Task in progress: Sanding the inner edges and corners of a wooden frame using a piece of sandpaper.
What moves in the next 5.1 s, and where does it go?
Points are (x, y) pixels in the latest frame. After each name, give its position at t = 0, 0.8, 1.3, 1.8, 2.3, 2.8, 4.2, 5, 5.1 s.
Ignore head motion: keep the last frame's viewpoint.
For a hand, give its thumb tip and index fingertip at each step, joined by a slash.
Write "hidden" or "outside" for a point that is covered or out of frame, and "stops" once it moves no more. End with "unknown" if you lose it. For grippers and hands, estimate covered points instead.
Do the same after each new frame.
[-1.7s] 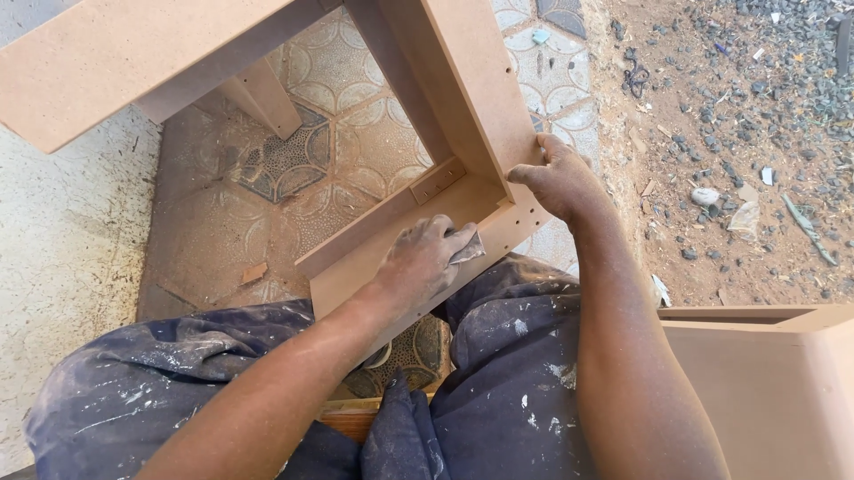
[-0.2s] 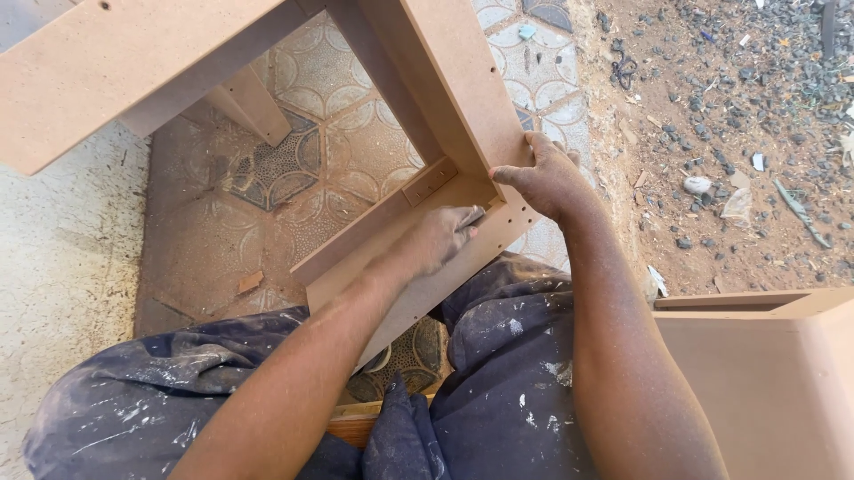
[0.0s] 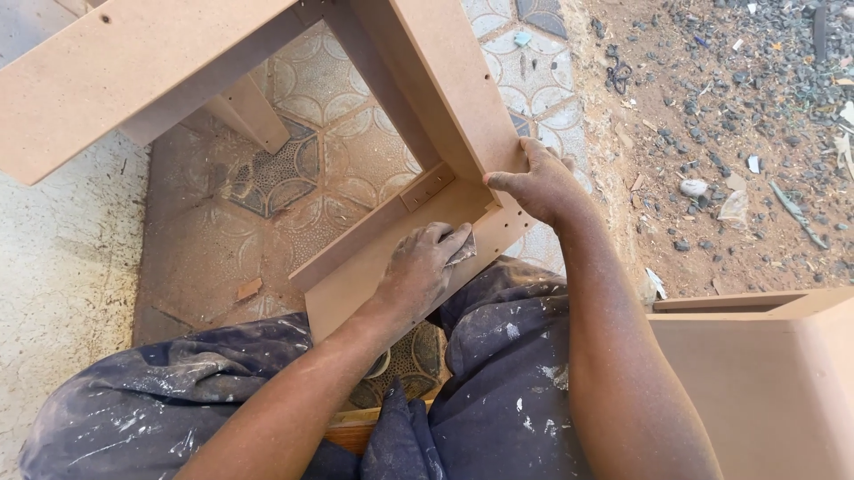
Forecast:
folded piece of sandpaper: (460, 248) (472, 229) (490, 223) (459, 271) (450, 224) (472, 217) (428, 266) (387, 264) (378, 246)
left hand: (455, 260)/(467, 232) (503, 241)/(485, 205) (513, 248)/(485, 194) (478, 302)/(450, 236) (464, 221)/(462, 232) (471, 236)/(471, 239) (439, 276)/(448, 249) (383, 230)/(394, 238) (377, 228)/(382, 232)
right hand: (489, 182)/(522, 143) (490, 182)/(523, 145) (490, 178)/(522, 143) (486, 180)/(519, 145) (487, 180)/(518, 145) (488, 182)/(517, 147) (488, 180)/(517, 146) (492, 182)/(523, 145) (501, 185)/(511, 163)

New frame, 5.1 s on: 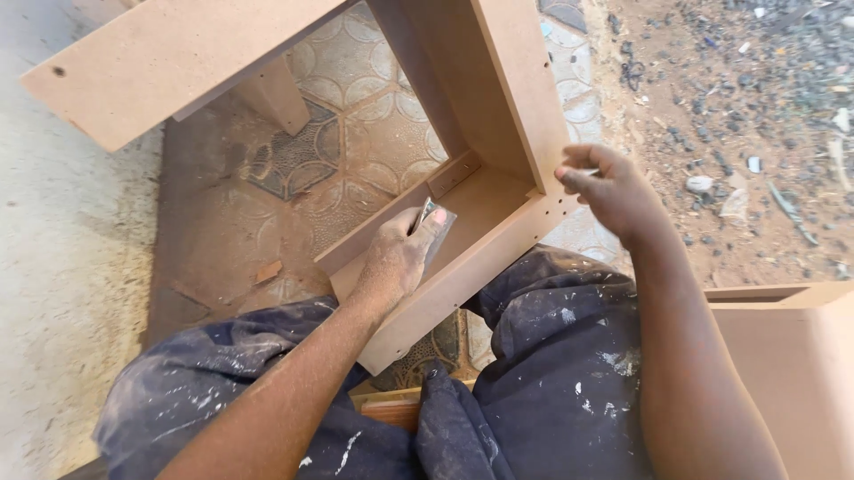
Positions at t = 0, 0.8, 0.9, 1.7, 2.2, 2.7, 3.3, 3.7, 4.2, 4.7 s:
folded piece of sandpaper: (434, 229) (404, 166) (399, 161) (410, 162) (397, 160) (441, 227) (464, 219) (455, 222) (439, 209) (457, 195)
left hand: (439, 211)/(434, 216) (436, 168)/(404, 156) (424, 152)/(404, 155) (435, 163)/(404, 152) (416, 146)/(399, 152) (454, 204)/(432, 194) (465, 209)/(448, 212) (459, 213)/(437, 215) (435, 206)/(415, 209) (459, 187)/(422, 174)
right hand: (558, 174)/(565, 152) (450, 331)/(423, 286) (455, 324)/(436, 287) (484, 303)/(460, 254) (491, 286)/(468, 251) (433, 242)/(423, 211) (452, 252)/(454, 221) (440, 257)/(453, 197) (450, 220)/(460, 194) (473, 220)/(465, 191)

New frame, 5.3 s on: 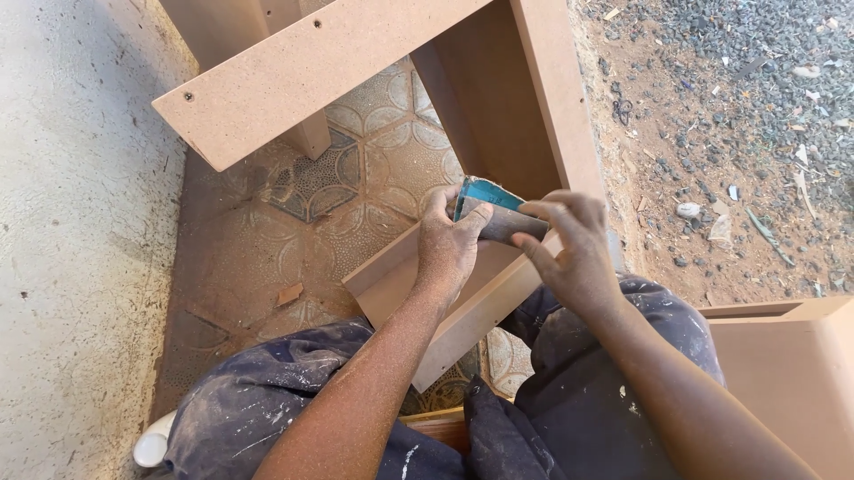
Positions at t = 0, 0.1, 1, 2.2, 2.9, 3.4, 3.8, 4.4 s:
folded piece of sandpaper: (499, 215) (497, 211) (519, 215) (505, 222) (576, 208) (564, 225) (553, 227) (577, 217)
left hand: (479, 200)/(455, 184) (503, 204)/(476, 189) (531, 230)/(518, 197) (513, 197)/(489, 192) (519, 251)/(510, 232) (520, 291)/(498, 288) stops
right hand: (512, 238)/(521, 201) (496, 253)/(510, 208) (508, 248)/(524, 224) (522, 247)/(525, 211) (587, 218)/(589, 201) (559, 239)/(556, 222) (557, 242)/(548, 234) (571, 226)/(572, 207)

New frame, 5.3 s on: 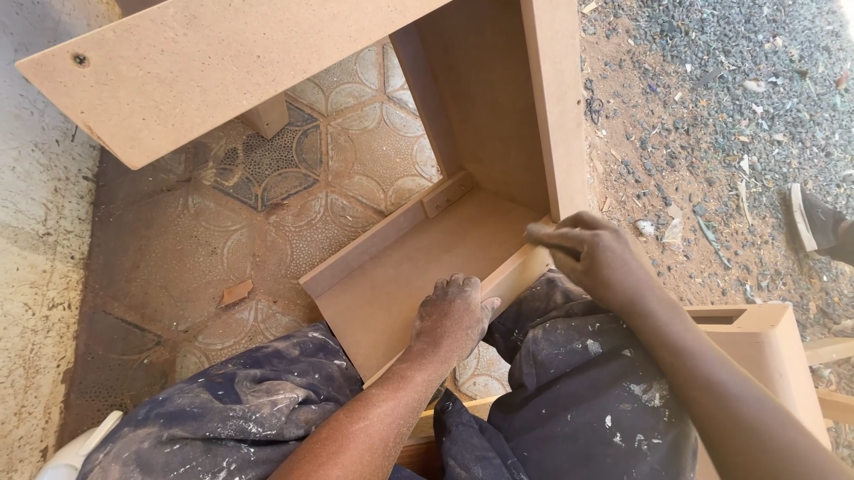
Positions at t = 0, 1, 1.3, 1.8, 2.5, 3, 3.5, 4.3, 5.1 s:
folded piece of sandpaper: (548, 239) (543, 249) (553, 237) (549, 240) (575, 225) (531, 252) (569, 216) (539, 240) (542, 239)
left hand: (497, 302)/(471, 298) (496, 303)/(471, 297) (496, 302)/(470, 296) (497, 302)/(471, 296) (497, 302)/(472, 295) (496, 300)/(473, 296) (495, 302)/(472, 296) (496, 301)/(471, 295) (476, 305)/(464, 312)
right hand: (549, 252)/(537, 238) (546, 267)/(531, 250) (553, 254)/(546, 234) (554, 253)/(532, 237) (565, 243)/(576, 208) (540, 274)/(537, 249) (566, 233)/(569, 206) (541, 255)/(537, 237) (552, 255)/(542, 225)

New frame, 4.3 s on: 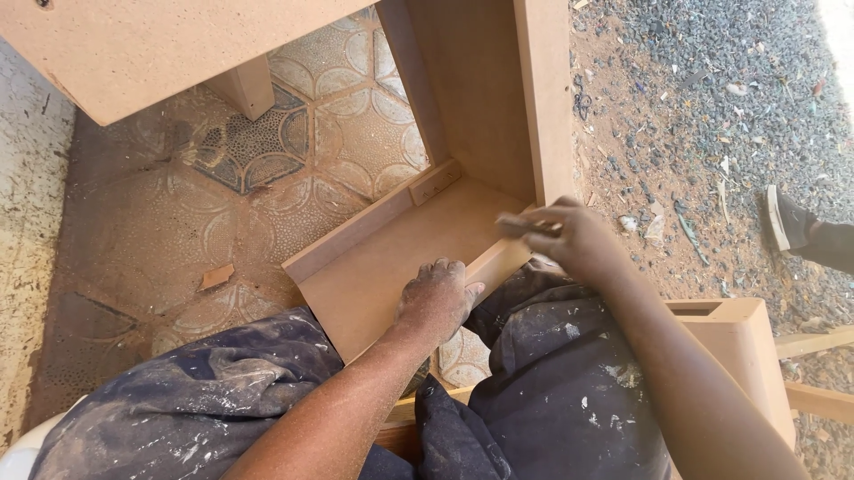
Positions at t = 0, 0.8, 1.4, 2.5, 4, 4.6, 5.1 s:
folded piece of sandpaper: (524, 227) (527, 227) (521, 217) (458, 265) (558, 181) (599, 164) (542, 205)
left hand: (481, 288)/(456, 283) (460, 293)/(449, 300) (450, 300)/(444, 307) (433, 324)/(427, 326) (479, 282)/(466, 251) (532, 252)/(541, 211) (420, 316)/(437, 286)
right hand: (526, 241)/(522, 224) (536, 243)/(527, 213) (518, 226)/(519, 211) (462, 274)/(447, 260) (562, 190)/(563, 174) (603, 172)/(603, 158) (552, 229)/(553, 207)

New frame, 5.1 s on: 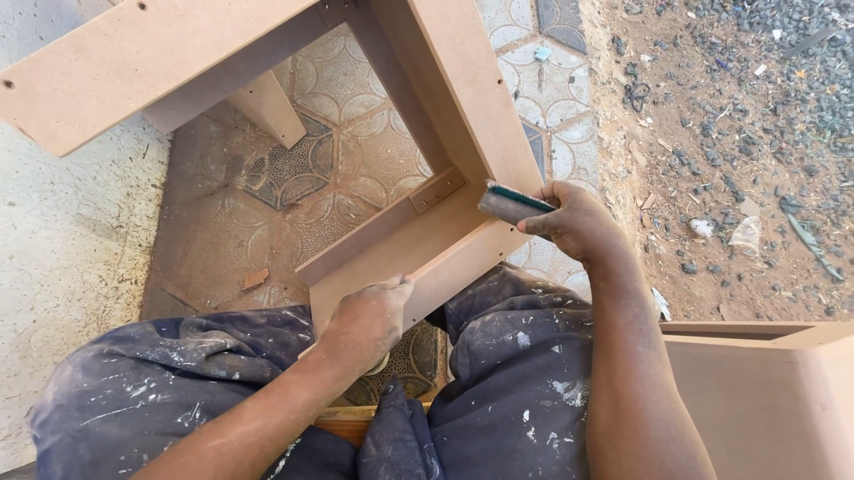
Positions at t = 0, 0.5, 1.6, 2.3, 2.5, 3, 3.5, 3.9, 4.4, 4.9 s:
folded piece of sandpaper: (514, 205) (465, 241) (457, 209) (452, 222) (400, 260) (418, 248) (450, 226) (410, 253) (451, 221) (467, 217)
left hand: (379, 315)/(404, 288) (388, 305)/(393, 313) (363, 309)/(367, 314) (358, 312)/(362, 316) (361, 311)/(360, 316) (341, 300)/(346, 308) (334, 282)/(344, 288) (350, 298)/(352, 304) (346, 313)/(347, 315) (365, 271)/(366, 284)
right hand: (522, 230)/(530, 207) (460, 269)/(479, 243) (448, 227)/(464, 210) (453, 227)/(443, 229) (399, 266)/(387, 267) (439, 260)/(407, 250) (444, 234)/(435, 222) (404, 266)/(398, 252) (454, 243)/(437, 217) (465, 230)/(457, 211)

